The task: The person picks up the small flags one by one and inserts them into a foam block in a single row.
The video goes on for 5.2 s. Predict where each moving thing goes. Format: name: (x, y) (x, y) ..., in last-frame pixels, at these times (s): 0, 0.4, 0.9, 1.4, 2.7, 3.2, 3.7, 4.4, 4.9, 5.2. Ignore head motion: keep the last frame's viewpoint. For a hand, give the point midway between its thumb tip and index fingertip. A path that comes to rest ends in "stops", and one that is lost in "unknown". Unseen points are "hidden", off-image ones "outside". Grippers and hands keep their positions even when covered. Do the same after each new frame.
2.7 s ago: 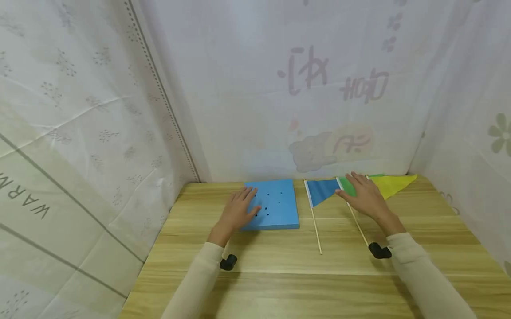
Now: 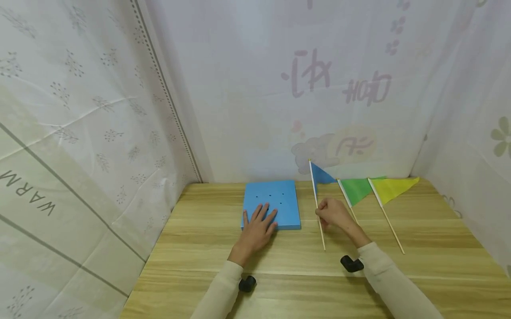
blue pennant flag on a stick: (319, 182) (313, 166) (296, 146) (275, 146) (251, 155) (250, 163) stops
right hand: (313, 213) (305, 203) (286, 185) (265, 174) (244, 174) (244, 181) (244, 181) (254, 179) (282, 177) (301, 178)

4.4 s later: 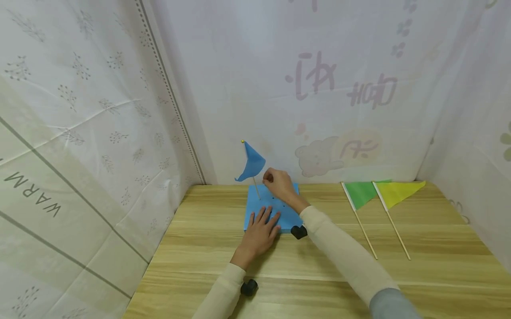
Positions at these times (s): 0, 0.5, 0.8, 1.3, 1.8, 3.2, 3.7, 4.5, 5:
green pennant flag on a stick: (357, 198) (357, 198) (357, 198) (357, 198) (357, 198) (357, 197) (358, 197) (353, 188) (351, 181)
right hand: (257, 181) (286, 179) (305, 180) (335, 187) (352, 199) (357, 224) (357, 224) (355, 215) (351, 211)

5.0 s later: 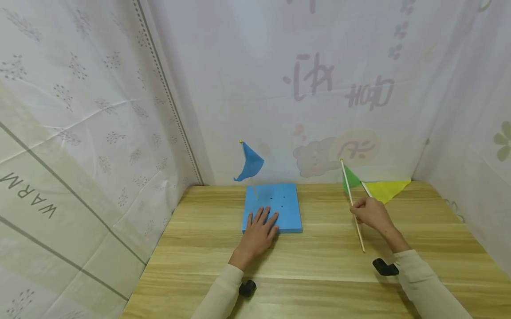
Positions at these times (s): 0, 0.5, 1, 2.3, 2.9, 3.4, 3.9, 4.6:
green pennant flag on a stick: (350, 182) (345, 173) (336, 160) (292, 144) (278, 145) (271, 147) (274, 152) (273, 157)
right hand: (349, 211) (341, 206) (328, 195) (284, 174) (270, 172) (262, 172) (263, 176) (263, 180)

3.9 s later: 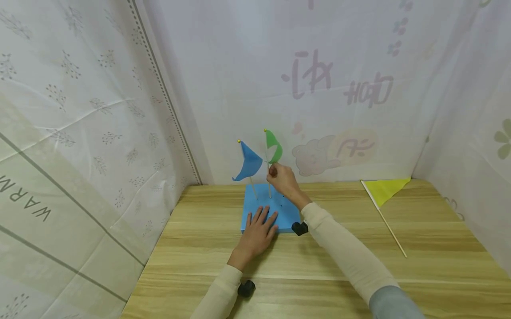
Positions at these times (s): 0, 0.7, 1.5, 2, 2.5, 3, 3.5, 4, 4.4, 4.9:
right hand: (262, 176) (262, 179) (279, 178) (310, 183) (336, 183) (354, 188) (370, 192) (376, 208) (378, 219) (384, 223)

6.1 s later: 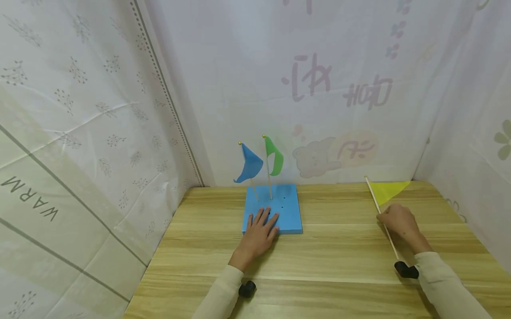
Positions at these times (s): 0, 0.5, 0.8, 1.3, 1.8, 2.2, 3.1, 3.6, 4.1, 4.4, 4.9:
yellow pennant flag on a stick: (382, 195) (378, 189) (374, 185) (366, 178) (359, 164) (352, 157) (331, 148) (324, 143) (310, 141) (302, 141) (290, 146)
right hand: (380, 222) (374, 216) (371, 213) (365, 207) (354, 199) (346, 193) (323, 182) (312, 177) (299, 173) (291, 172) (283, 172)

